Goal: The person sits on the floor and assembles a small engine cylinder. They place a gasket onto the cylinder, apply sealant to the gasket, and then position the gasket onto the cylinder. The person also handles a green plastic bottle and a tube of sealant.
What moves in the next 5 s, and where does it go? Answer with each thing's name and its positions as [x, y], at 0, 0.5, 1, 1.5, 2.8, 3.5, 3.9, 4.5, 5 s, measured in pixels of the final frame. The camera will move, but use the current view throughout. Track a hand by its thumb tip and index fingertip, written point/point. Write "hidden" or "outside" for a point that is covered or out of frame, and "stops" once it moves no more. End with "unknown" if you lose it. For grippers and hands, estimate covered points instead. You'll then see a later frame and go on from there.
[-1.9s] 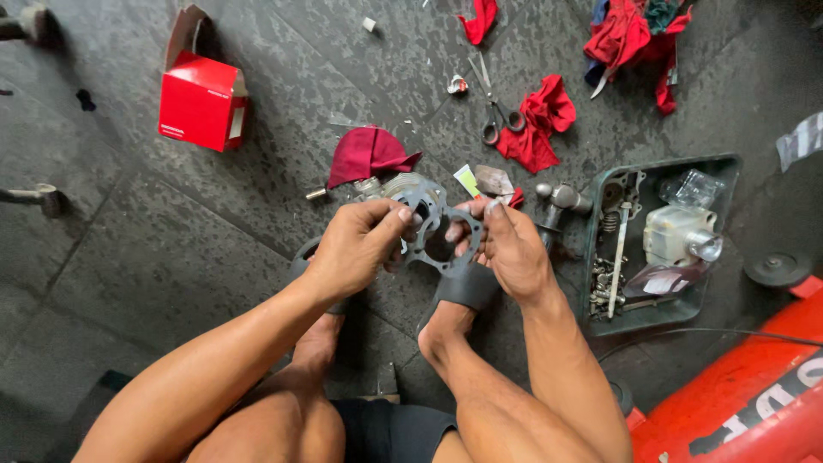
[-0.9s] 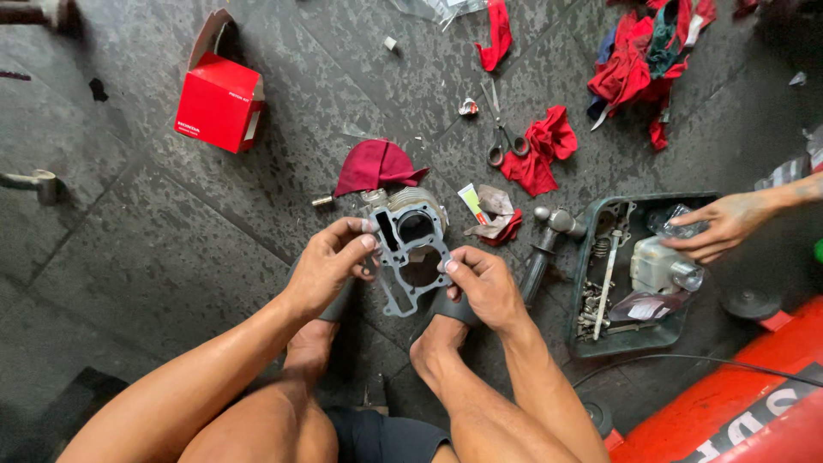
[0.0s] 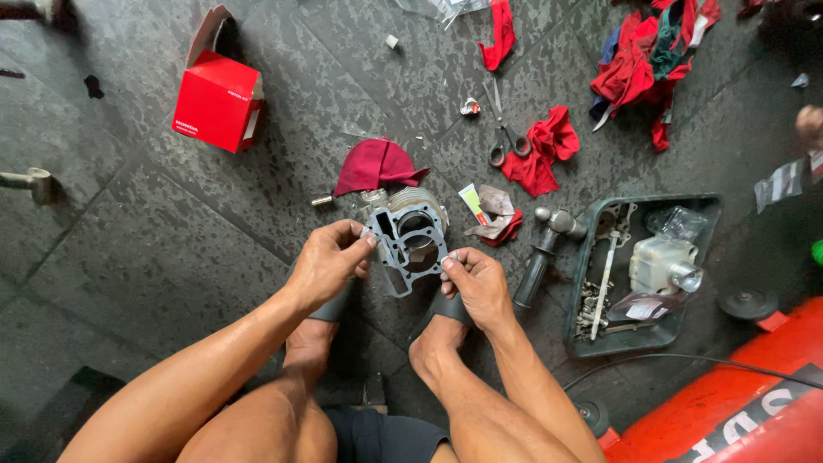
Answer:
grey cylinder gasket: [409, 252] [405, 266] [407, 246] [403, 241] [407, 235] stops
small crumpled sealant tube: [471, 107] [471, 107] [471, 107] [466, 113] [470, 295] [476, 327] [470, 311] [547, 164] [547, 164]
left hand: [373, 238]/[373, 243] [390, 269]/[411, 262] [377, 236]/[380, 242] [382, 231]/[382, 219] [446, 294]/[449, 272] [462, 324]/[446, 316] [454, 305]/[446, 308] [368, 229]/[358, 191] [377, 211]/[366, 202]
right hand: [447, 261]/[446, 264] [443, 260]/[435, 266] [448, 246]/[437, 251] [457, 108]/[470, 97] [472, 298]/[473, 272] [472, 331]/[476, 311] [473, 312]/[475, 282] [461, 224]/[485, 195] [439, 238]/[464, 205]

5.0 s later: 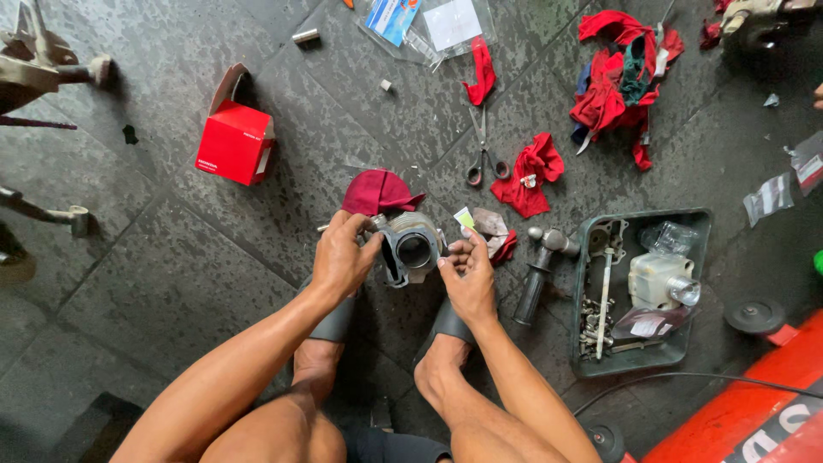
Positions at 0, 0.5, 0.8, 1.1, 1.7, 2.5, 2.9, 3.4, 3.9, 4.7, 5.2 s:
grey cylinder gasket: [409, 252] [417, 264] [430, 240] [437, 251] [431, 271] [428, 269] [420, 262] [419, 258] [381, 238] [397, 253] [401, 249]
left hand: [379, 236]/[369, 227] [372, 215]/[392, 226] [422, 287]/[433, 255] [427, 283]/[434, 270] [402, 284]/[416, 271] [406, 280]/[421, 270] [407, 275]/[420, 267] [417, 283]/[427, 274] [352, 285]/[364, 277] [404, 294]/[410, 280] [409, 295]/[418, 279]
right hand: [441, 261]/[463, 228] [452, 264]/[471, 224] [463, 258]/[488, 216] [470, 278]/[501, 229] [482, 295]/[467, 270] [494, 309]/[470, 278] [491, 334]/[462, 305] [486, 341]/[457, 304] [412, 376]/[391, 337] [462, 335]/[444, 292] [472, 332]/[449, 288]

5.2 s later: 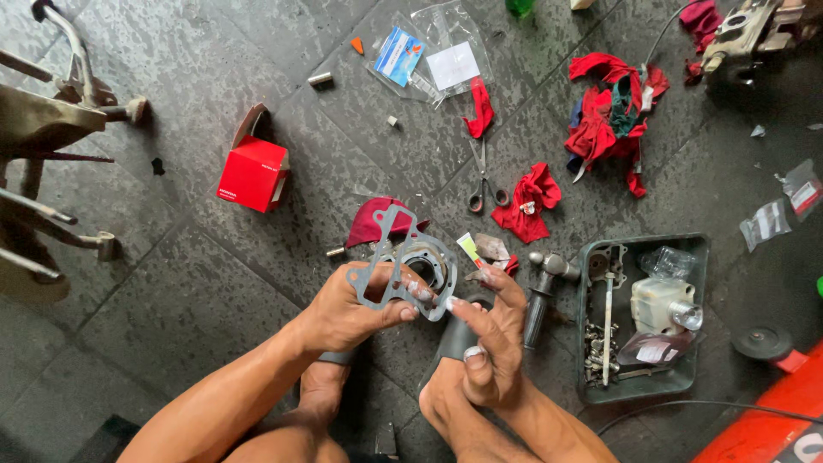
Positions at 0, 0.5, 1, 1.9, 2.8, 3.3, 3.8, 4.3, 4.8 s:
grey cylinder gasket: [405, 265] [417, 273] [428, 272] [432, 277] [426, 300] [424, 308] [423, 316] [417, 323] [423, 281]
left hand: [413, 315]/[422, 299] [427, 319]/[437, 286] [441, 315]/[443, 296] [451, 318]/[440, 295] [443, 337]/[440, 316] [427, 355]/[431, 320] [422, 364]/[418, 328] [406, 371]/[409, 349] [389, 289]/[420, 275]
right hand: [475, 351]/[452, 308] [461, 355]/[440, 305] [441, 371]/[423, 319] [437, 365]/[426, 299] [446, 347]/[426, 289] [441, 342]/[433, 278] [434, 393]/[412, 334] [489, 283]/[480, 242] [461, 289]/[481, 252]

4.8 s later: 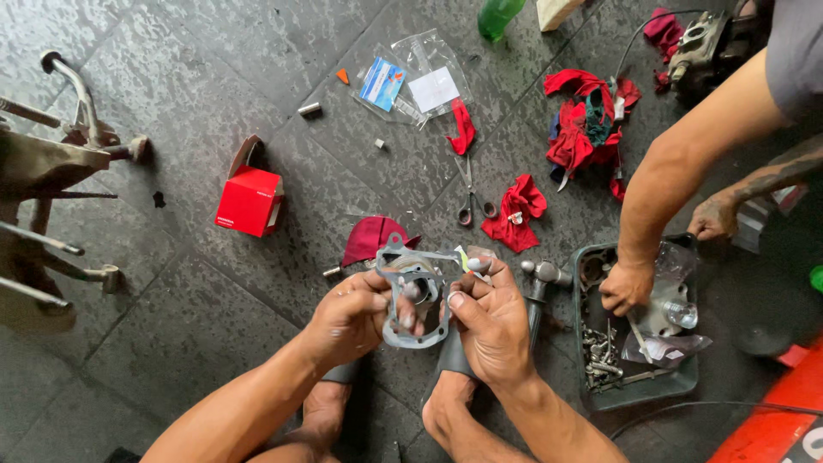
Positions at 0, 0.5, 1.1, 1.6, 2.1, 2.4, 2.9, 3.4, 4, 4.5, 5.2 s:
grey cylinder gasket: [418, 293] [394, 291] [387, 290] [382, 289] [368, 290] [388, 292] [352, 282] [319, 264] [195, 282] [236, 270] [406, 287]
small crumpled sealant tube: [516, 217] [516, 217] [516, 217] [516, 217] [516, 217] [516, 217] [516, 217] [516, 217] [516, 217] [516, 219] [478, 281]
left hand: [384, 302]/[414, 287] [407, 288]/[416, 277] [408, 288]/[419, 283] [403, 289]/[420, 283] [390, 286]/[401, 282] [404, 288]/[414, 282] [369, 274]/[379, 266] [332, 252]/[342, 243] [211, 267]/[225, 263] [253, 259]/[263, 250] [438, 290]/[432, 286]
right hand: [456, 298]/[473, 262] [447, 317]/[471, 278] [438, 322]/[436, 310] [438, 324]/[440, 308] [428, 331]/[431, 312] [430, 324]/[431, 304] [442, 309]/[442, 294] [458, 263]/[464, 246] [458, 224]/[460, 212] [515, 225]/[517, 205] [482, 299]/[484, 279]

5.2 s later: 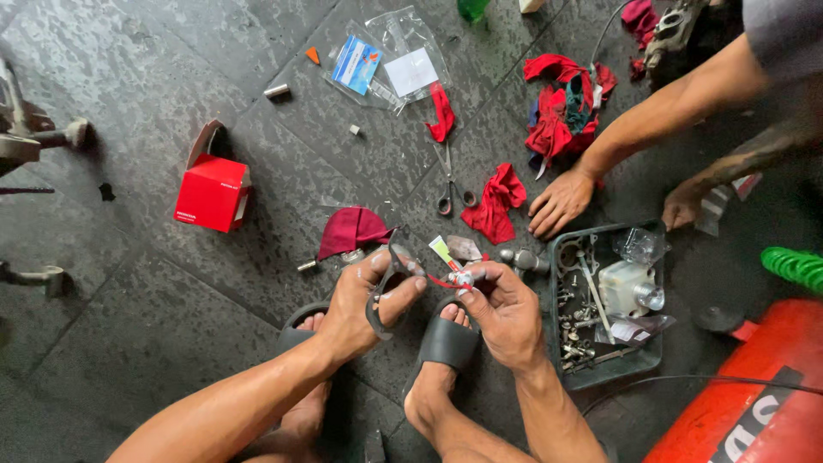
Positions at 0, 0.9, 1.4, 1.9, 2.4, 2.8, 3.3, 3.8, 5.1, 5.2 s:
grey cylinder gasket: [388, 283] [425, 276] [395, 233] [390, 252] [379, 256] [395, 265] [388, 263] [359, 255] [408, 310] [408, 311]
small crumpled sealant tube: [463, 277] [468, 276] [491, 264] [462, 258] [453, 252] [447, 245] [447, 232] [474, 223] [451, 291] [450, 294]
small red cloth scrap: [441, 282] [460, 270] [383, 233] [419, 247] [420, 260] [426, 273] [418, 263] hidden [479, 138] [479, 138]
left hand: [421, 286]/[414, 280] [445, 280]/[436, 265] [410, 226]/[414, 201] [415, 248]/[415, 235] [417, 259]/[414, 242] [426, 267]/[412, 243] [415, 261]/[405, 242] [373, 238]/[376, 218] [437, 300]/[432, 283] [437, 302]/[432, 285]
right hand: [465, 291]/[466, 271] [466, 293]/[467, 277] [486, 279]/[493, 263] [458, 269]/[461, 253] [449, 270]/[454, 251] [440, 259]/[450, 240] [443, 245]/[451, 231] [472, 235]/[475, 215] [450, 299]/[443, 286] [450, 302]/[444, 289]

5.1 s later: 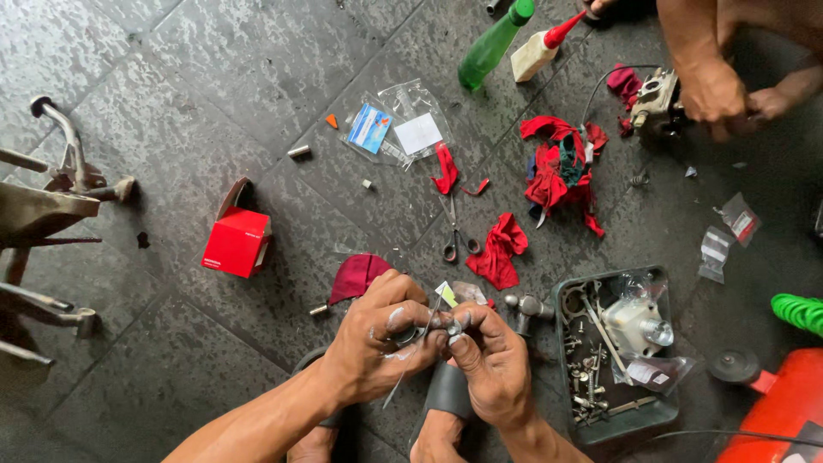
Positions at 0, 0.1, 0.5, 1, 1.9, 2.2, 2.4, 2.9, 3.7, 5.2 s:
grey cylinder gasket: [414, 350] [414, 351] [396, 328] [401, 332] [414, 343] [412, 348] [407, 364] [409, 363] [406, 353] [401, 303]
small crumpled sealant tube: [454, 331] [453, 333] [446, 315] [453, 321] [452, 337] [444, 351] [439, 361] [438, 356] [437, 346] [414, 237]
left hand: [442, 340]/[437, 323] [442, 342]/[436, 325] [434, 323]/[436, 306] [437, 333]/[441, 309] [442, 342]/[444, 322] [438, 348]/[441, 328] [436, 359]/[436, 342] [434, 355]/[435, 337] [428, 348]/[428, 330] [416, 297]/[432, 287]
right hand: [455, 340]/[449, 327] [455, 343]/[449, 331] [448, 326]/[445, 310] [457, 333]/[458, 319] [459, 348]/[460, 325] [450, 362]/[451, 342] [448, 373]/[448, 355] [441, 369]/[448, 345] [438, 365]/[448, 342] [450, 342]/[440, 317]

